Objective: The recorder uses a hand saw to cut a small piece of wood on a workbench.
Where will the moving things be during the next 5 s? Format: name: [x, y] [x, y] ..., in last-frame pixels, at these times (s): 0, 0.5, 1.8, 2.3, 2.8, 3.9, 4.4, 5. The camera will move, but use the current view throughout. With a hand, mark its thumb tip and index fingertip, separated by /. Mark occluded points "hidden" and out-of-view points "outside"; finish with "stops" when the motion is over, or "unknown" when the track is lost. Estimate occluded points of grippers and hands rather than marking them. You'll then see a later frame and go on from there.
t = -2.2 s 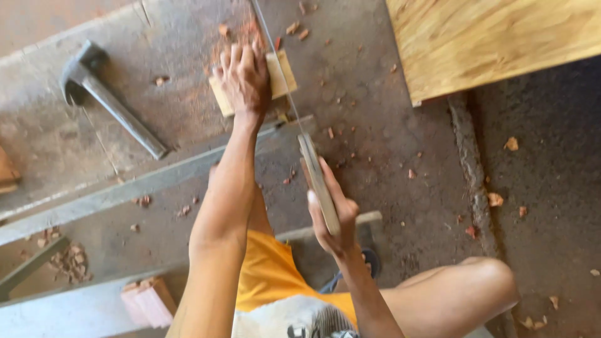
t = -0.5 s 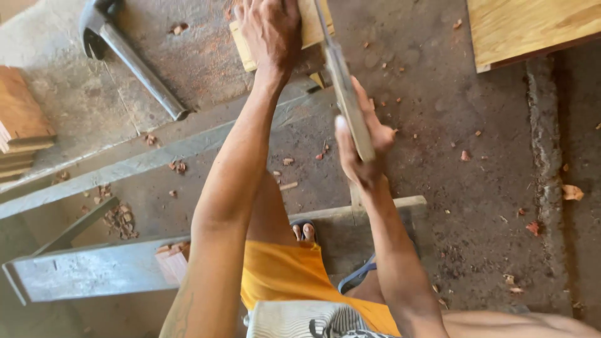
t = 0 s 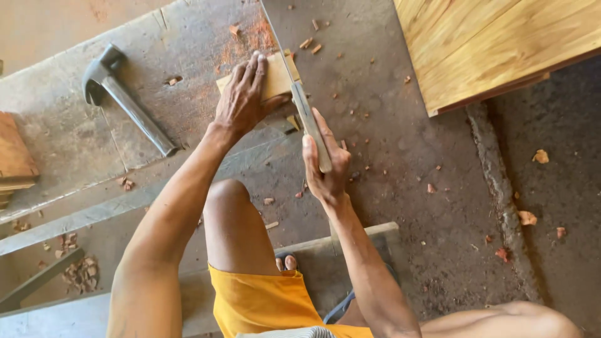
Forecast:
hand saw with wooden handle: [295, 83] [294, 82] [316, 128] [307, 113] [325, 162] [335, 206] [337, 214] [326, 187]
right hand: [311, 137]/[318, 111] [310, 136]/[319, 105] [333, 192]/[341, 155] [323, 168]/[329, 140] [350, 235]/[354, 203] [369, 297]/[375, 261] [370, 315]/[376, 279] [354, 281]/[363, 251]

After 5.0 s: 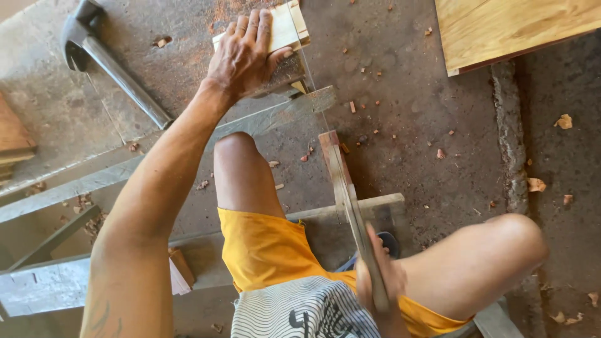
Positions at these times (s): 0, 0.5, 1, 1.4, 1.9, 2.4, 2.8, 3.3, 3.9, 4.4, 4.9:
hand saw with wooden handle: [336, 160] [337, 161] [341, 159] [336, 170] [333, 166] [334, 172] [347, 173] [321, 80] [330, 101] [329, 97] [357, 152]
left hand: [289, 50]/[261, 11] [287, 50]/[263, 13] [285, 49]/[261, 12] [285, 54]/[261, 17] [281, 52]/[260, 23] [280, 48]/[257, 18] [282, 53]/[260, 22] [281, 52]/[255, 12] [287, 53]/[263, 14] [291, 52]/[265, 11] [291, 42]/[268, 7]
right hand: [361, 261]/[373, 230] [374, 261]/[378, 233] [374, 287]/[381, 253] [367, 272]/[376, 242] [366, 262]/[374, 235] [359, 284]/[374, 246] [382, 288]/[392, 251] [330, 164]/[341, 126] [346, 193]/[357, 156] [352, 194]/[364, 161] [387, 258]/[389, 231]

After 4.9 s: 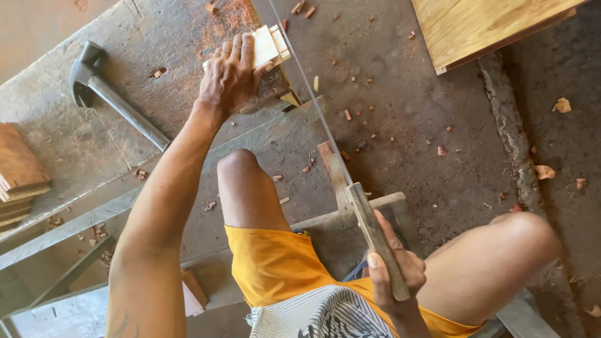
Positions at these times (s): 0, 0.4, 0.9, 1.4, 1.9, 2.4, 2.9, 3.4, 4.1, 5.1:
hand saw with wooden handle: [338, 156] [333, 170] [336, 187] [349, 193] [292, 78] [306, 109] [321, 113] [323, 133] [321, 126] [398, 160]
small pale wood block: [248, 56] [247, 56] [248, 52] [251, 59] [247, 55] [250, 54] [251, 56] [249, 61] [255, 61] [312, 135]
left hand: [269, 62]/[244, 34] [267, 61]/[243, 36] [267, 54]/[247, 38] [257, 71]/[243, 35] [255, 68]/[240, 34] [256, 77]/[244, 35] [259, 70]/[245, 34] [284, 72]/[246, 31] [262, 60]/[252, 34] [297, 122]/[315, 107]
right hand: [377, 255]/[378, 229] [375, 271]/[381, 240] [383, 298]/[391, 257] [396, 302]/[405, 264] [311, 142]/[320, 109] [339, 187]/[345, 157] [342, 199]/[356, 162] [360, 230]/[368, 187] [367, 243]/[381, 187] [422, 183]/[412, 200]

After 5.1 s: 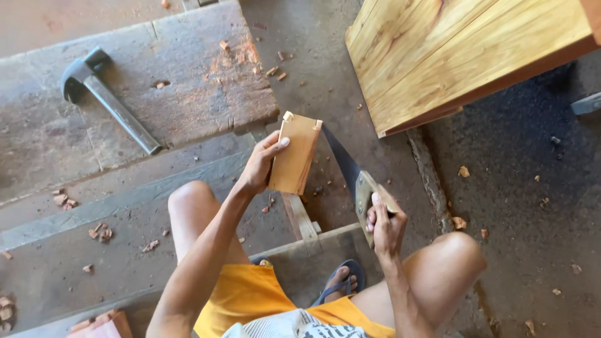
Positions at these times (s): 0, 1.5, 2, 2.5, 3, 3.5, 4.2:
hand saw with wooden handle: [357, 180] [367, 214] [355, 231] [364, 236] [360, 230] [374, 257] [352, 229]
small pale wood block: [295, 154] [310, 172] [257, 184] [253, 206] [304, 191] [247, 103] [248, 88]
left hand: [286, 140]/[297, 134] [291, 130]/[316, 134] [269, 118]/[341, 127] [260, 127]/[354, 138] [300, 133]/[315, 150] [234, 125]/[243, 109] [251, 108]/[249, 88]
right hand: [376, 197]/[370, 213] [355, 222]/[366, 196] [362, 244]/[368, 225] [369, 249]/[378, 231] [368, 249]/[378, 231] [391, 276]/[399, 261] [373, 259]/[378, 239]

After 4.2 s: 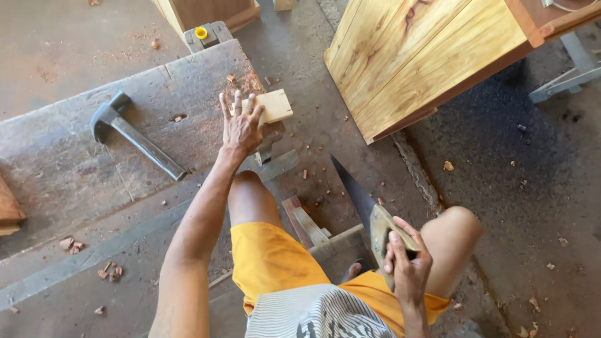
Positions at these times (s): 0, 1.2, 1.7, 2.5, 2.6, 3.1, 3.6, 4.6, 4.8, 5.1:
hand saw with wooden handle: [371, 214] [368, 167] [362, 176] [353, 176] [353, 174] [354, 175] [351, 171] [351, 162] [324, 139] [306, 138]
small pale wood block: [261, 109] [252, 119] [249, 121] stops
left hand: [264, 126]/[262, 109] [266, 105]/[261, 101] [267, 99]/[255, 100] [254, 111]/[263, 98] [252, 113]/[262, 98] [271, 109]/[265, 101] [262, 104]/[257, 99] [256, 96]/[252, 95] stops
right hand: [394, 235]/[394, 220] [391, 231]/[397, 207] [384, 230]/[387, 206] [378, 229]/[380, 206] [378, 228]/[381, 204] [378, 226]/[381, 203] [380, 227]/[381, 200] [383, 222]/[379, 193] [354, 185]/[352, 162] [329, 174]/[329, 154]

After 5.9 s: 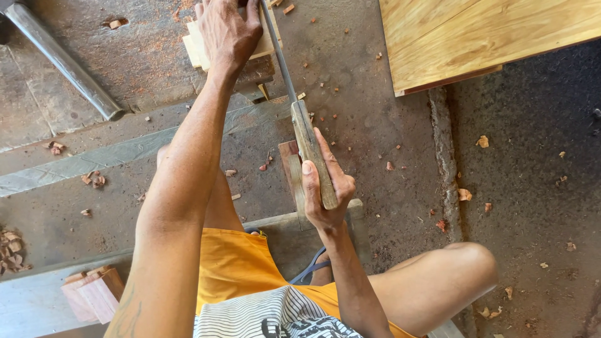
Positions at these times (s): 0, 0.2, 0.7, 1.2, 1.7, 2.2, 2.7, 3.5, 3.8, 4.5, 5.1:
hand saw with wooden handle: [294, 99] [293, 100] [296, 117] [301, 137] [306, 152] [302, 152] [284, 59] [299, 143] [303, 148] [293, 97] [309, 163]
left hand: outside outside outside [252, 3]/[245, 4] [255, 3]/[247, 8] [254, 2]/[245, 3] [253, 3]/[244, 8] [253, 4]/[244, 9] [251, 5]/[243, 9] [248, 1]/[236, 1] [233, 8]/[226, 15]
right hand: [311, 165]/[321, 134] [311, 166]/[320, 134] [317, 190]/[321, 162] [325, 216]/[334, 186] [334, 239]/[338, 213] [326, 239]/[335, 207] [302, 122]/[312, 93] [325, 232]/[330, 206] [330, 236]/[337, 207] [312, 166]/[321, 134] [333, 257]/[338, 231]

